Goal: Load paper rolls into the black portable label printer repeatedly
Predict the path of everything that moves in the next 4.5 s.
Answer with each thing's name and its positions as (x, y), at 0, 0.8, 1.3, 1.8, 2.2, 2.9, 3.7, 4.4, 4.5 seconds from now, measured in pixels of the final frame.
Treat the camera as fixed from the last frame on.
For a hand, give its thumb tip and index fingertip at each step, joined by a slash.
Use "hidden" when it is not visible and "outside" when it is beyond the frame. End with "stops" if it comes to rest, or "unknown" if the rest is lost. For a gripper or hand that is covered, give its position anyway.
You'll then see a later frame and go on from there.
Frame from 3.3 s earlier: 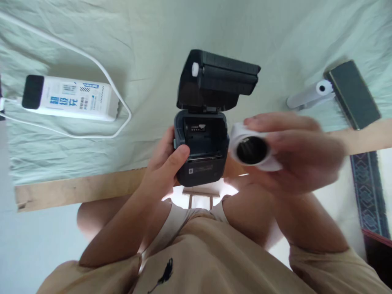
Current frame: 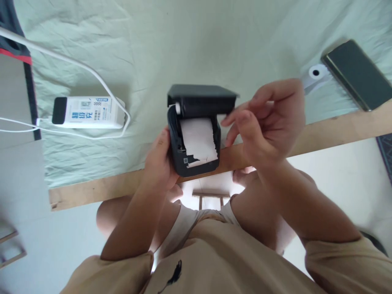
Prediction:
paper roll with wide black core: (198, 136) (244, 108) (249, 100) stops
paper roll with narrow core: (312, 78) (312, 78) (312, 78) (302, 81) (320, 78) (193, 139) (202, 146) (201, 162) (201, 160)
left hand: (166, 122)/(182, 126) (175, 126)/(182, 134) (175, 128)/(182, 129) (174, 128)/(180, 130) (175, 128)/(180, 132) (181, 144)/(183, 126) (205, 159)/(185, 123) (188, 139)/(183, 121) (169, 129)/(181, 121)
right hand: (239, 113)/(241, 112) (241, 119)/(246, 82) (236, 109)/(241, 94) (290, 85)/(309, 54) (284, 95)/(329, 63) (201, 145)/(202, 152) (231, 129)/(253, 68) (206, 150)/(208, 108) (209, 147)/(208, 108)

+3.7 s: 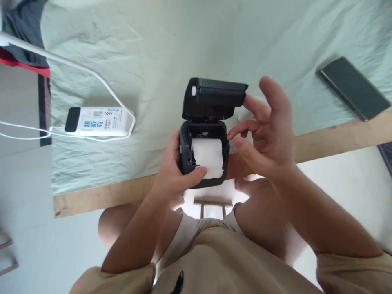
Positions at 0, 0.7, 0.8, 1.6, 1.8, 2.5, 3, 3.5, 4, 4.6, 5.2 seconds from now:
paper roll with wide black core: (251, 109) (251, 109) (251, 109) (251, 109) (251, 109) (251, 109) (251, 109) (251, 109) (250, 108) (254, 109) (205, 136)
paper roll with narrow core: (207, 153) (207, 169) (207, 167) (205, 157) (204, 145) (350, 72) (287, 84) (292, 87) (298, 89) stops
left hand: (211, 166)/(191, 131) (195, 147)/(189, 129) (177, 137)/(187, 129) (176, 131)/(188, 144) (174, 130)/(188, 137) (185, 136)/(190, 130) (183, 135)/(191, 131) (184, 135)/(191, 133) (184, 136)/(191, 132) (188, 137)/(193, 132) (193, 139)/(197, 131)
right hand: (236, 138)/(256, 84) (211, 157)/(213, 117) (214, 154)/(213, 117) (233, 144)/(240, 115) (225, 132)/(220, 134) (303, 78)/(325, 20) (278, 99)/(287, 82) (281, 97)/(290, 69) (240, 119)/(242, 90) (249, 116)/(245, 99) (212, 136)/(212, 141)

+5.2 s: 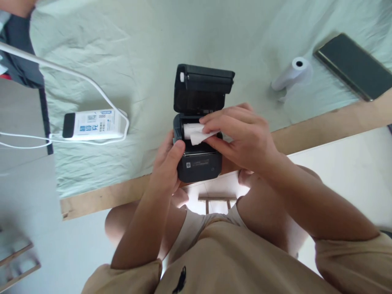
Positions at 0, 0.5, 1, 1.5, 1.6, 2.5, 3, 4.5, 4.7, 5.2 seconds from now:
paper roll with wide black core: (197, 131) (195, 141) (196, 143) (199, 144) (199, 144) (201, 162) (198, 163) (256, 97) (249, 100) (239, 101)
left hand: (184, 135)/(189, 127) (191, 151)/(183, 129) (198, 153)/(181, 127) (196, 154)/(179, 125) (198, 156)/(179, 125) (173, 134)/(182, 130) (169, 131)/(180, 138) (174, 134)/(185, 128) (174, 135)/(185, 131) (174, 135)/(200, 136)
right hand: (204, 131)/(205, 135) (195, 170)/(196, 160) (200, 170)/(201, 168) (239, 113)/(243, 60) (237, 121)/(238, 62) (205, 147)/(200, 112) (212, 156)/(208, 117) (235, 111)/(247, 104) (238, 115)/(243, 100) (242, 115)/(233, 90)

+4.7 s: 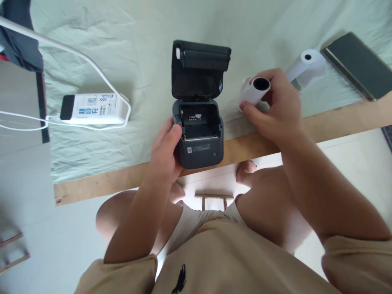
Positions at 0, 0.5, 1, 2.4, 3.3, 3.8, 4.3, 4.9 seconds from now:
paper roll with wide black core: (254, 91) (246, 98) (248, 97) stops
paper roll with narrow core: (300, 66) (300, 66) (300, 66) (300, 66) (212, 113) (203, 128) (200, 128) (205, 149)
left hand: (177, 120)/(188, 118) (176, 120)/(204, 122) (160, 120)/(209, 108) (176, 122)/(186, 118) (192, 123)/(193, 116) (189, 125)/(193, 118) (203, 142)/(184, 111) (202, 145)/(186, 117)
right hand: (242, 106)/(248, 90) (246, 108)/(239, 81) (245, 105)/(239, 77) (316, 60)/(326, 6) (215, 118)/(212, 118) (213, 132)/(205, 138) (201, 154)/(199, 142) (233, 116)/(236, 118)

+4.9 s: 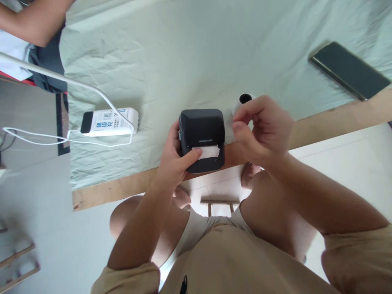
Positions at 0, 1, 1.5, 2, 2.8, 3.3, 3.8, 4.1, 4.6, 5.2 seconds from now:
paper roll with wide black core: (243, 104) (243, 104) (243, 104) (243, 104) (243, 104) (243, 104) (243, 104) (243, 104) (243, 104) (242, 114)
paper roll with narrow core: (208, 152) (204, 152) (202, 151) (201, 149) (201, 153) (201, 135) (271, 84) (298, 73) hidden hidden
left hand: (205, 148)/(189, 124) (176, 122)/(190, 125) (188, 131)/(192, 125) (173, 122)/(188, 124) (175, 124)/(186, 130) (171, 120)/(190, 126) (180, 128)/(189, 130) (179, 129)/(190, 132) (181, 129)/(191, 130) (188, 131)/(194, 132)
right hand: (230, 122)/(233, 123) (209, 136)/(213, 105) (211, 138)/(211, 113) (208, 137)/(208, 110) (214, 147)/(206, 108) (212, 125)/(208, 121) (267, 81)/(251, 58) (276, 78)/(280, 74) (245, 109)/(252, 81) (237, 132)/(245, 88)

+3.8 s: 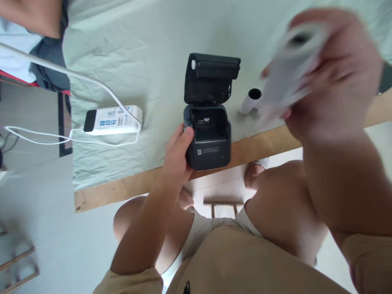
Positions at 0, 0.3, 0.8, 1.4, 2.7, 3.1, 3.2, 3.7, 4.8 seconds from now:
paper roll with wide black core: (251, 100) (251, 100) (251, 100) (256, 105) (207, 134) (210, 134) (211, 134) (215, 152) (211, 151)
paper roll with narrow core: (291, 69) (310, 65) hidden hidden (288, 79) stops
left hand: (187, 123)/(195, 127) (186, 125)/(196, 128) (188, 124)/(198, 126) (196, 126)/(201, 128) (206, 141)/(194, 118) (214, 146)/(193, 116) (214, 147)/(193, 116) (208, 143)/(192, 117) (180, 120)/(194, 124)
right hand: (285, 68)/(266, 45) (285, 72)/(289, 68) (254, 105)/(261, 74) (248, 126)/(262, 75) (213, 151)/(205, 151) (234, 134)/(233, 112) (237, 118)/(243, 82) (216, 134)/(214, 103) (215, 136)/(210, 105)

